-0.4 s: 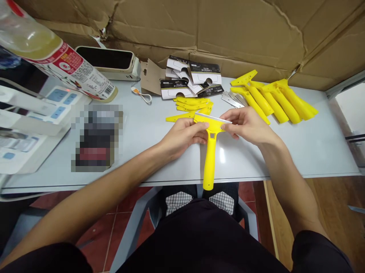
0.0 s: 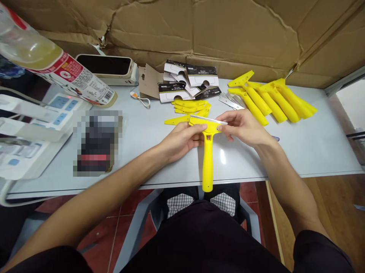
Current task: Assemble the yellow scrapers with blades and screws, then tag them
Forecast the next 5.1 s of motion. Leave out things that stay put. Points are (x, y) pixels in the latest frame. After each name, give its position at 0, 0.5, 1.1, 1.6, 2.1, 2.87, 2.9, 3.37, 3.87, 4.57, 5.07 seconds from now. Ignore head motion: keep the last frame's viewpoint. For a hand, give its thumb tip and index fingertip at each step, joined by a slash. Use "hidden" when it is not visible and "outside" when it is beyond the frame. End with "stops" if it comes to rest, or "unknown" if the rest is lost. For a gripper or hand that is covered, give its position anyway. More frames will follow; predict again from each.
yellow scraper with blade: (208, 149) (207, 149) (209, 150) (209, 150) (205, 133) (211, 122) (211, 122) (196, 138) (189, 143) (195, 146) (195, 148)
left hand: (210, 126)/(212, 127) (213, 129)/(209, 126) (208, 124)/(208, 125) (207, 124)/(210, 124) (211, 138)/(214, 125) (220, 127)/(218, 138) (220, 127)/(218, 138) (219, 114)/(202, 116) (208, 121)/(197, 123) (216, 128)/(202, 128) (216, 131)/(203, 131)
right hand: (214, 131)/(213, 126) (215, 129)/(211, 126) (216, 129)/(209, 126) (216, 130)/(211, 120) (218, 126)/(219, 115) (220, 122)/(231, 120) (220, 120)/(231, 119) (244, 101)/(237, 108) (235, 133)/(231, 139) (210, 125)/(210, 130) (213, 123)/(213, 128)

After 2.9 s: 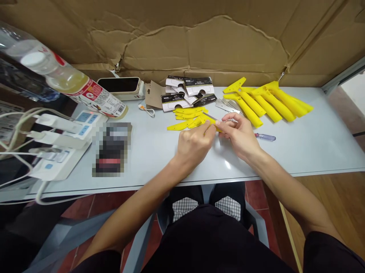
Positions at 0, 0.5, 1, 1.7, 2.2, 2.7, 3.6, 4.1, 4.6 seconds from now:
yellow scraper with blade: (205, 125) (192, 139) (188, 145) (192, 147) stops
left hand: (214, 129)/(213, 139) (211, 117)/(196, 120) (203, 124)/(194, 127) (209, 130)/(198, 131) stops
right hand: (211, 122)/(224, 122) (226, 104)/(225, 110) (231, 135)/(228, 141) (204, 127)/(204, 131) (208, 126)/(208, 130) (209, 126)/(208, 130) (204, 126)/(206, 128) (204, 127)/(206, 131) (202, 127)/(203, 123)

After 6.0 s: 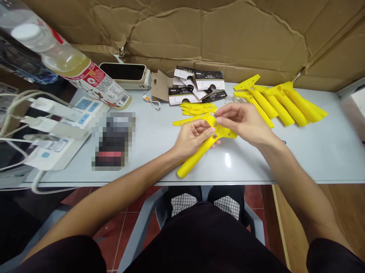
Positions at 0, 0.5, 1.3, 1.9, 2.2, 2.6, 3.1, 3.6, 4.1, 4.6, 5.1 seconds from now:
small screwdriver with clear purple handle: (284, 142) (284, 142) (284, 142) (270, 139) (269, 138) (268, 135) (241, 131) (241, 130) (230, 125) (230, 115) (228, 110)
left hand: (223, 128)/(212, 132) (223, 130)/(215, 131) (224, 132)/(213, 133) (220, 127)/(212, 131) (220, 126)/(211, 130) (221, 127)/(211, 130) (222, 128)/(211, 131) (223, 130)/(211, 131) (222, 128)/(211, 129) (218, 127)/(210, 129) (215, 126)/(208, 128)
right hand: (211, 124)/(215, 117) (211, 128)/(214, 115) (211, 133)/(215, 118) (271, 140)/(269, 133) (269, 141)/(265, 134) (266, 140)/(262, 136) (241, 133)/(235, 132) (243, 132)/(236, 131) (246, 123)/(233, 133) (233, 111)/(232, 116) (229, 108)/(228, 108)

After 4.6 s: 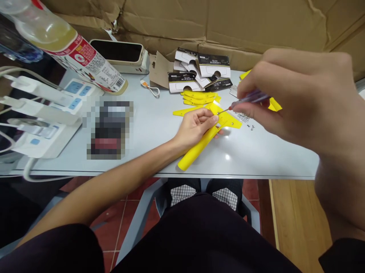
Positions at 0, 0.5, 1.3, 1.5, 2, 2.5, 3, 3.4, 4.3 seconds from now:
small screwdriver with clear purple handle: (243, 102) (241, 97) (243, 97) (241, 95) (247, 96) (249, 94) (248, 102) (247, 100) hidden
right hand: (245, 98)/(243, 105) (239, 96)/(237, 96) (250, 102)/(243, 78) (248, 99)/(249, 81) (255, 97)/(242, 86) (251, 83)/(248, 90) (248, 103)/(247, 105) (255, 100)/(240, 90) unknown

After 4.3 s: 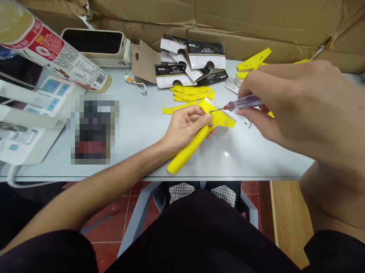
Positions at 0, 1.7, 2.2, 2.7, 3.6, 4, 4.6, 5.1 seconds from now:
yellow scraper with blade: (198, 137) (197, 137) (199, 138) (198, 138) (199, 140) (199, 138) (200, 135) (211, 138)
small screwdriver with clear purple handle: hidden hidden (233, 101) (233, 101) (241, 104) (260, 121) (277, 136) (277, 132)
left hand: (216, 116)/(205, 119) (215, 116)/(205, 119) (216, 116)/(207, 119) (216, 117)/(207, 121) (220, 120)/(206, 122) (218, 117)/(206, 119) (212, 115)/(207, 110) (215, 117)/(201, 103)

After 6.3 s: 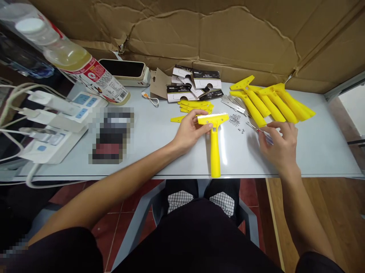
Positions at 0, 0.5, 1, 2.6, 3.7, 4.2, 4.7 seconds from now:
yellow scraper with blade: (215, 143) (215, 138) (221, 142) (256, 143) (238, 138) (234, 139) (233, 140)
left hand: (214, 126)/(208, 116) (214, 124)/(206, 114) (208, 120)/(202, 110) (225, 120)/(225, 123) (222, 125)/(220, 122) (221, 125)/(218, 124) (222, 125)/(215, 118)
right hand: (261, 134)/(259, 131) (207, 149)/(214, 133) (223, 147)/(219, 137) (252, 144)/(252, 135) (233, 141)/(235, 132) (230, 143)/(231, 133) (230, 145)/(231, 134)

